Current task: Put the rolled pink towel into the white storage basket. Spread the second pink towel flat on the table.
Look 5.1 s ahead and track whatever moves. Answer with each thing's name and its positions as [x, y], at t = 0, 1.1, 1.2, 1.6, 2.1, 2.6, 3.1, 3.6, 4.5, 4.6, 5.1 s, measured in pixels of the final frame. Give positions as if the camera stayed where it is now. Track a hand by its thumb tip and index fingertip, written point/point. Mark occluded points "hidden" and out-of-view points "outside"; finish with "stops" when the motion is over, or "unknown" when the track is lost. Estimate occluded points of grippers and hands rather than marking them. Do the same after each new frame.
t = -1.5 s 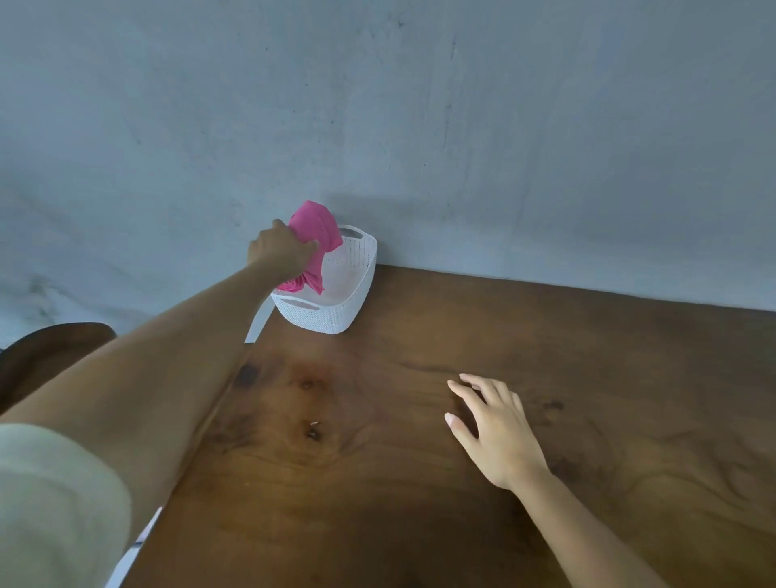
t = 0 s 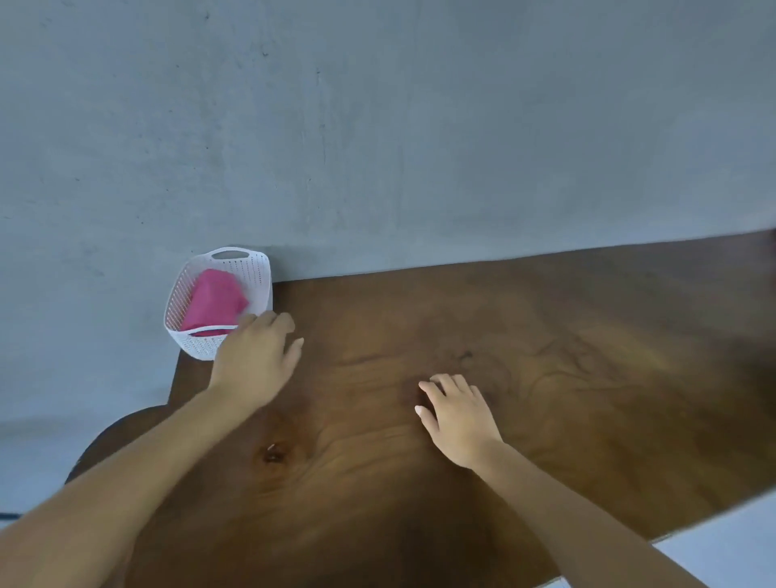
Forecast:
left hand: [297, 339]/[288, 332] [582, 476]/[578, 462] [609, 476]/[604, 465] [687, 472]/[675, 450] [719, 439]/[712, 426] outside outside outside outside outside outside
right hand: [421, 406]/[424, 394] [747, 575]/[743, 544] outside outside outside outside outside outside outside outside outside

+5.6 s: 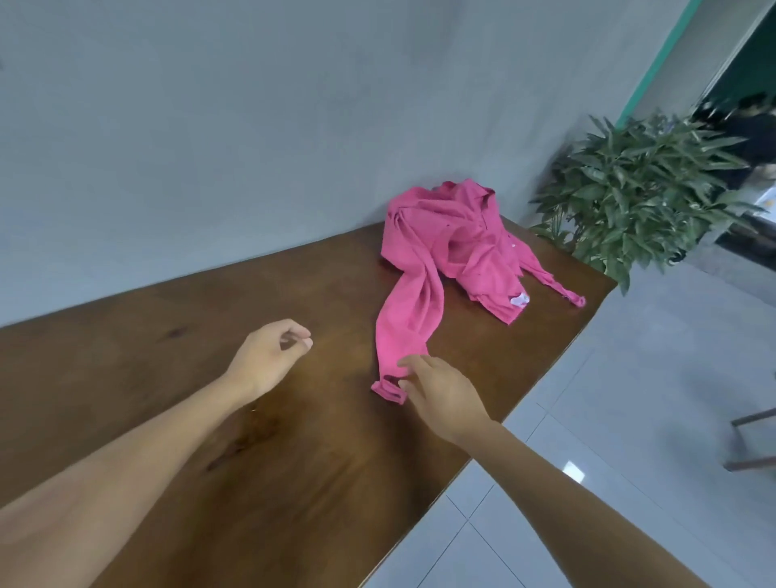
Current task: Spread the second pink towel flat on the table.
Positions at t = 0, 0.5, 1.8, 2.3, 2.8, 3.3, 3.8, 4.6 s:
pink towel with hanging loop: [427, 267] [428, 265] [364, 282] [339, 305] [343, 347] [358, 374] [374, 442] outside
left hand: [309, 338]/[312, 340] [421, 370]/[416, 348] [160, 423]/[173, 421] [141, 438]/[132, 429] [239, 479]/[262, 473] [240, 541]/outside outside unknown
right hand: [405, 378]/[399, 363] [463, 360]/[457, 357] [346, 372]/[337, 360] [327, 379]/[329, 390] [325, 416]/[342, 423] [290, 569]/[313, 530] outside unknown

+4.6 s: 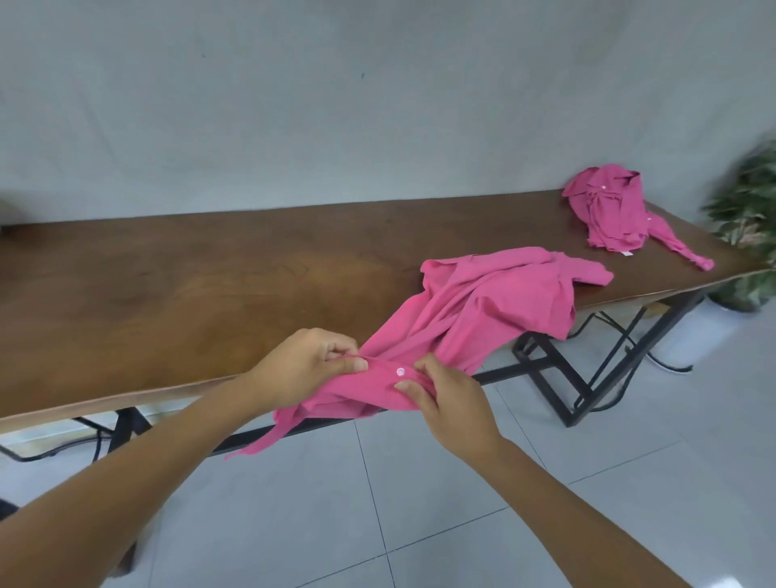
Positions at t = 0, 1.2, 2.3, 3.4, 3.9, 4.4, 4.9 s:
pink towel with hanging loop: [461, 318] outside outside [207, 542] [216, 456] [257, 390] [267, 347]
left hand: [370, 363]/[349, 377] [238, 398]/[223, 444] outside outside [43, 400]/outside [107, 347]/[76, 368] [130, 309]/[105, 320]
right hand: [400, 381]/[421, 382] [390, 506]/[408, 569] outside [444, 405]/[458, 428] [410, 347]/[425, 353] [407, 306]/[410, 311] [397, 274]/[401, 280]

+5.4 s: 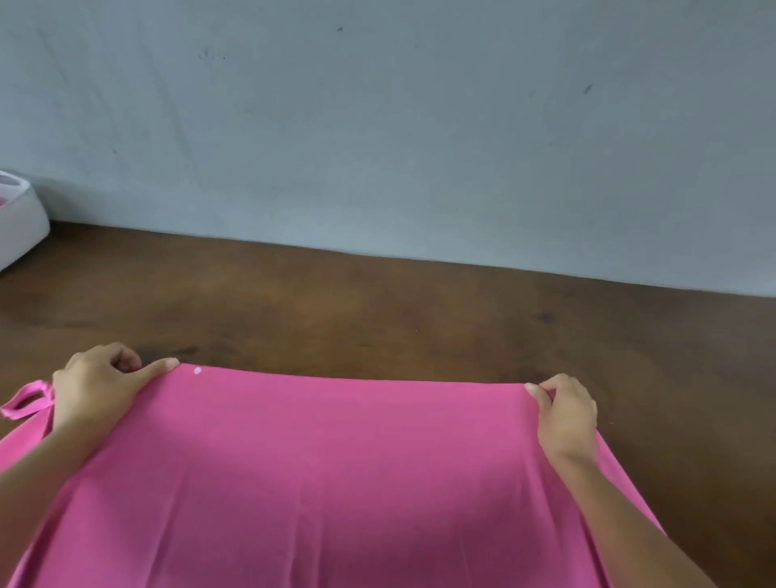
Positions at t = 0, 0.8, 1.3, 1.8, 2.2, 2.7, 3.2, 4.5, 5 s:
pink towel with hanging loop: [333, 485] [336, 354] [337, 325] [336, 330] [321, 343] [274, 379] [288, 402] [311, 400] [319, 390]
left hand: [173, 359]/[136, 381] [220, 260]/[193, 270] [238, 231]/[206, 244] [236, 233]/[202, 248] [229, 234]/[189, 238] [200, 296]/[184, 283] [49, 477]/[40, 435] outside outside
right hand: [534, 387]/[541, 398] [496, 297]/[501, 305] [486, 268]/[492, 275] [485, 264]/[498, 269] [433, 285]/[450, 282] [292, 350]/[311, 342] [210, 486]/[228, 460] [227, 495]/[239, 464] [217, 487]/[233, 460]

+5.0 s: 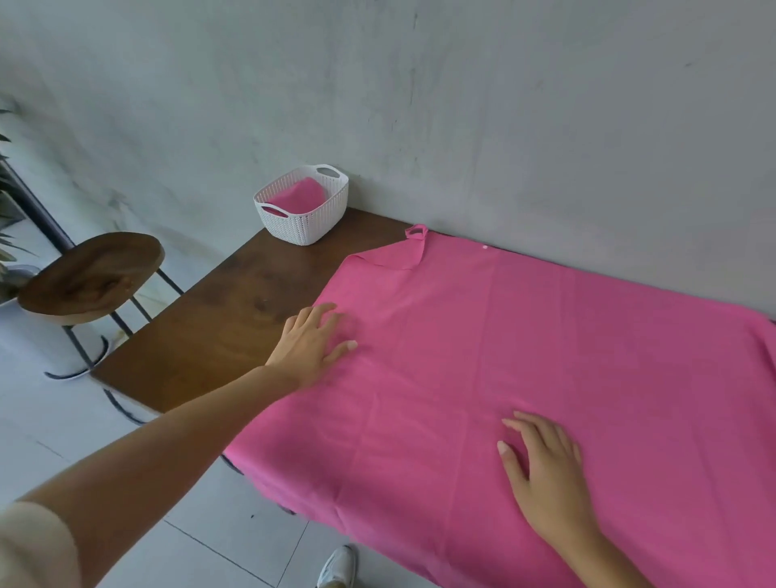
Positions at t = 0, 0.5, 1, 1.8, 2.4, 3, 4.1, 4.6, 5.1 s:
pink towel with hanging loop: [521, 394] [521, 394] [521, 394] [491, 372] [500, 372] [499, 382] [508, 408] stops
left hand: [354, 340]/[345, 318] [389, 273]/[388, 271] [393, 277]/[393, 266] [401, 262]/[395, 242] [391, 245]/[381, 239] [408, 234]/[397, 225] [355, 343]/[351, 312] [432, 402]/[419, 376] [680, 571]/[641, 518]
right hand: [505, 444]/[505, 428] [473, 365]/[476, 353] [423, 248]/[427, 238] [422, 219]/[426, 217] [424, 273]/[425, 255] [450, 291]/[472, 276] [475, 407]/[496, 385] [611, 524]/[600, 513] outside

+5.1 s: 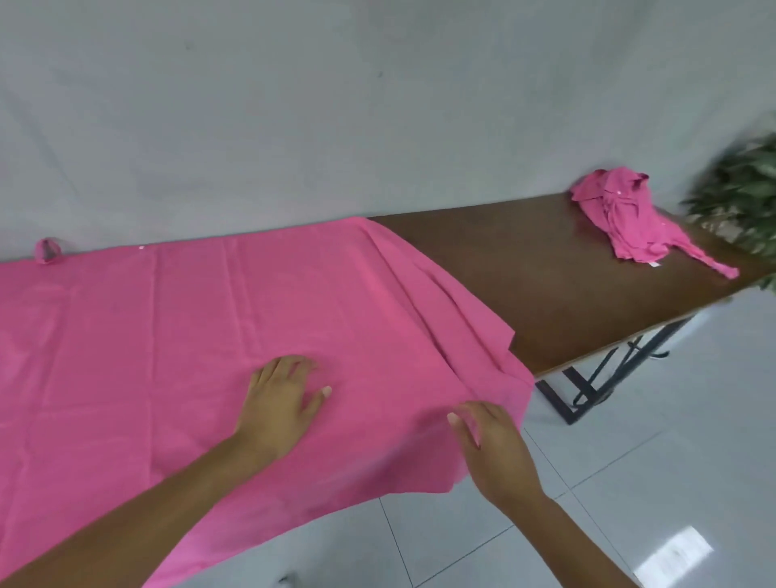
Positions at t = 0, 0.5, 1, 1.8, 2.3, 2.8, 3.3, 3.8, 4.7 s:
pink towel with hanging loop: [230, 370] [230, 370] [323, 332] [336, 341] [356, 349] [372, 349] [389, 343] [418, 333] [418, 333]
left hand: [325, 389]/[313, 377] [445, 369]/[431, 347] [445, 376]/[432, 351] [449, 376]/[433, 349] [448, 374]/[432, 350] [450, 373]/[433, 348] [450, 373]/[434, 347] [449, 372]/[434, 347] [469, 348]/[453, 329]
right hand: [453, 416]/[452, 411] [517, 397]/[515, 379] [522, 374]/[531, 367] [556, 339]/[563, 325] [581, 316]/[583, 310] [577, 359]/[574, 343] [587, 311]/[587, 298] [585, 335]/[593, 321] [596, 314]/[596, 306]

